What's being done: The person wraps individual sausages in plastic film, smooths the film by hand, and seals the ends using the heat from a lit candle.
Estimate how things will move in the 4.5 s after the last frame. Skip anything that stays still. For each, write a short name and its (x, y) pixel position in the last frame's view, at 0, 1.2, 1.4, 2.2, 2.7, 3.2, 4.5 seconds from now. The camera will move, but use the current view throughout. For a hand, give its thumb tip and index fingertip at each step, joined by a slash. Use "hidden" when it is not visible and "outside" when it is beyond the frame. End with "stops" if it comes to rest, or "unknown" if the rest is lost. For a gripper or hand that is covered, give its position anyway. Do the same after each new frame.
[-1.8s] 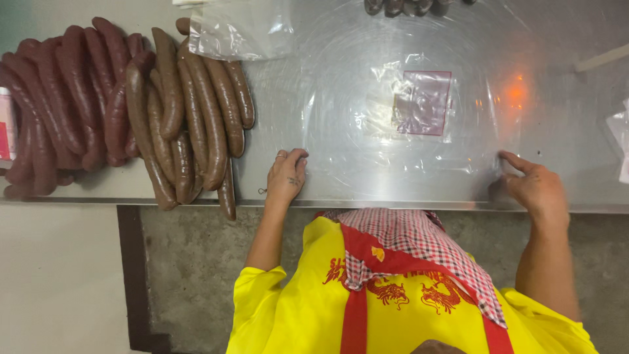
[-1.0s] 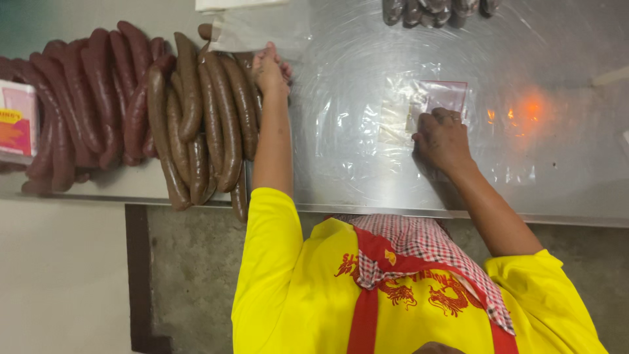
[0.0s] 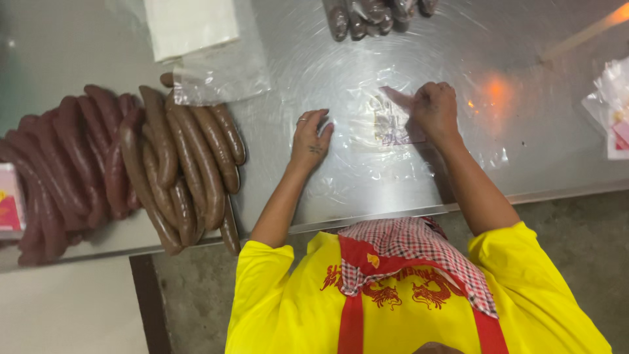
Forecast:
brown sausage: (201, 160) (201, 160) (201, 160) (197, 172) (394, 127) (385, 137) (380, 140)
clear plastic film sheet: (391, 123) (391, 123) (391, 123) (391, 123) (391, 123) (391, 123) (377, 123)
pink and yellow printed label: (398, 106) (384, 102) (390, 97) (389, 112) (385, 107) stops
left hand: (330, 124)/(323, 108) (354, 136)/(346, 120) (308, 129)/(300, 118) (214, 206)/(201, 183) (351, 152)/(359, 125) (371, 148)/(363, 131) (373, 179)/(364, 138)
right hand: (417, 103)/(421, 97) (405, 85)/(409, 64) (393, 106)/(393, 93) (383, 138)/(388, 109) (432, 134)/(429, 105) (413, 144)/(408, 122) (451, 164)/(448, 156)

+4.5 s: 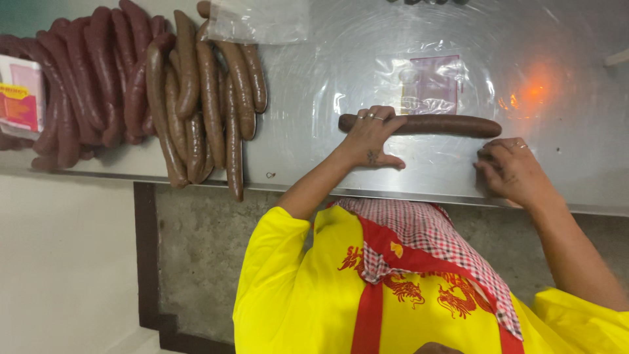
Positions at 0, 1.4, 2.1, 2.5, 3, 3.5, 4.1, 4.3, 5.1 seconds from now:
clear plastic film sheet: (418, 108) (430, 103) (425, 103) (428, 103) (427, 104) (430, 97) stops
left hand: (404, 163)/(404, 119) (392, 139)/(396, 126) (325, 121)/(321, 116) (378, 142)/(381, 124) (361, 106)/(360, 97) (417, 116)/(406, 115) (415, 133)/(405, 113) (416, 136)/(404, 114) (397, 129)/(398, 112)
right hand: (488, 163)/(486, 155) (459, 138)/(462, 113) (462, 138)/(460, 127) (462, 138)/(460, 129) (463, 138)/(460, 129) (483, 113)/(488, 104) (434, 117)/(447, 111) (484, 102)/(497, 107) (433, 119)/(442, 107)

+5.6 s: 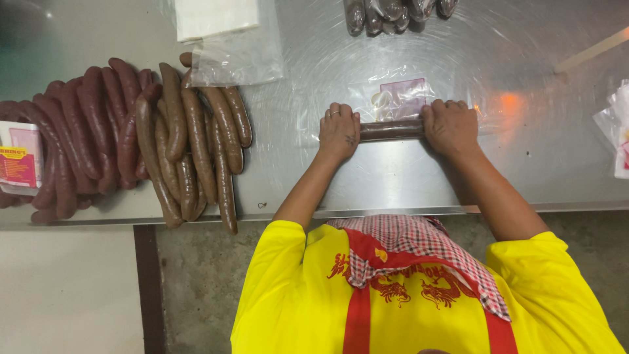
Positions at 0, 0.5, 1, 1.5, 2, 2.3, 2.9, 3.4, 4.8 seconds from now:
brown sausage: (397, 130) (392, 122) (393, 117) (392, 96) (382, 74) (387, 62) (390, 95) (459, 134) (607, 99)
clear plastic film sheet: (397, 111) (392, 107) (393, 106) (392, 91) (382, 74) (387, 62) (390, 95) (459, 134) (607, 99)
pink and yellow printed label: (401, 100) (401, 100) (395, 94) (392, 85) (377, 60) (377, 48) (393, 92) (472, 152) outside
left hand: (357, 115)/(351, 114) (324, 101)/(310, 85) (371, 132)/(353, 112) (350, 72)/(328, 49) (345, 28)/(331, 10) (351, 81)/(355, 56) (367, 93)/(369, 83) (437, 106)/(440, 99) (487, 109)/(493, 107)
right hand: (426, 107)/(436, 112) (407, 123)/(413, 112) (402, 122)/(417, 107) (424, 62)/(434, 54) (379, 77)/(381, 71) (385, 68)/(385, 47) (402, 117)/(407, 100) (439, 157)/(446, 148) (560, 118)/(576, 116)

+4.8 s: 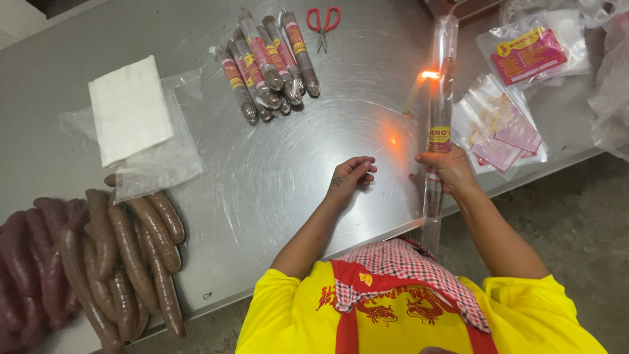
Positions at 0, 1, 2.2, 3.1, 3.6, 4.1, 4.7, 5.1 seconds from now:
brown sausage: (439, 138) (392, 164) (436, 100) (416, 122) (445, 123) (435, 106) (394, 141) (415, 142)
clear plastic film sheet: (439, 138) (392, 164) (436, 100) (416, 122) (445, 123) (435, 106) (394, 141) (415, 142)
pink and yellow printed label: (438, 149) (398, 177) (436, 102) (414, 114) (445, 118) (435, 99) (393, 136) (415, 140)
left hand: (368, 164)/(373, 161) (340, 74)/(345, 58) (343, 109)/(351, 104) (401, 177)/(425, 154) (392, 172)/(386, 144) (380, 162)/(378, 144) (326, 96)/(369, 91) (300, 95)/(314, 75)
right hand: (419, 157)/(428, 153) (386, 183)/(399, 174) (416, 112)/(424, 105) (429, 150)/(410, 130) (428, 156)/(437, 136) (417, 136)/(430, 116) (390, 176)/(394, 148) (402, 179)/(411, 157)

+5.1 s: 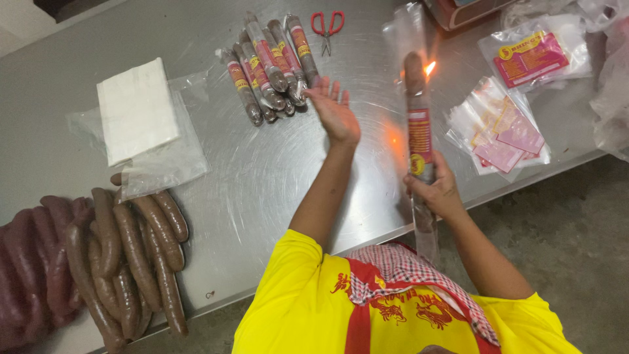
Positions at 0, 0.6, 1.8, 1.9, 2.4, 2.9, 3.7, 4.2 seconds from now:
brown sausage: (420, 143) (441, 104) (423, 157) (446, 149) (444, 138) (440, 115) (404, 162) (446, 161)
clear plastic film sheet: (420, 143) (441, 104) (423, 157) (446, 149) (444, 138) (440, 115) (404, 162) (446, 161)
pink and yellow printed label: (420, 141) (441, 98) (422, 152) (446, 147) (444, 133) (440, 111) (404, 162) (446, 159)
left hand: (306, 97)/(320, 78) (327, 107)/(343, 103) (326, 78)/(351, 69) (318, 83)/(339, 74) (326, 103)/(346, 98) (323, 104)/(345, 99) (326, 96)/(354, 88) (301, 91)/(321, 84)
right hand: (407, 179)/(415, 158) (424, 134)/(435, 118) (414, 191)/(421, 166) (428, 186)/(437, 164) (428, 169)/(439, 151) (424, 151)/(434, 134) (405, 202)/(406, 174) (431, 196)/(436, 177)

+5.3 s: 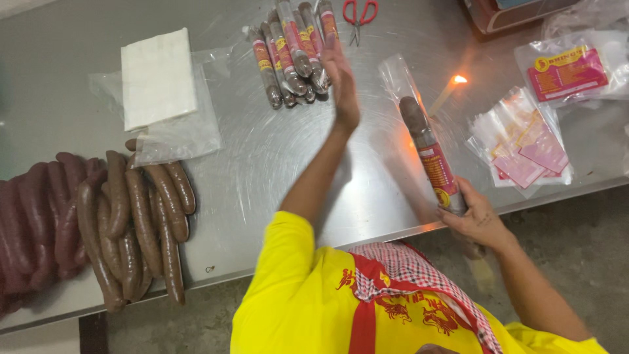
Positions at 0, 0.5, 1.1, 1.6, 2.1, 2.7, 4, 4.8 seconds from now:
brown sausage: (439, 177) (378, 190) (360, 203) (374, 195) (343, 161) (339, 148) (480, 163) (480, 162)
clear plastic film sheet: (439, 177) (378, 190) (360, 203) (374, 195) (343, 161) (339, 148) (480, 175) (481, 173)
pink and yellow printed label: (438, 175) (365, 188) (354, 205) (363, 197) (331, 168) (326, 154) (475, 141) (477, 143)
left hand: (355, 75)/(355, 47) (301, 190)/(300, 181) (291, 227)/(282, 225) (307, 191)/(304, 208) (285, 196)/(284, 199) (276, 174)/(275, 175) (438, 65)/(450, 57) (442, 65)/(452, 59)
right hand: (438, 215)/(442, 183) (441, 209)/(447, 185) (413, 187)/(424, 183) (386, 197)/(392, 182) (322, 135)/(336, 115) (318, 169)/(327, 151) (484, 153)/(465, 153) (486, 150)/(464, 152)

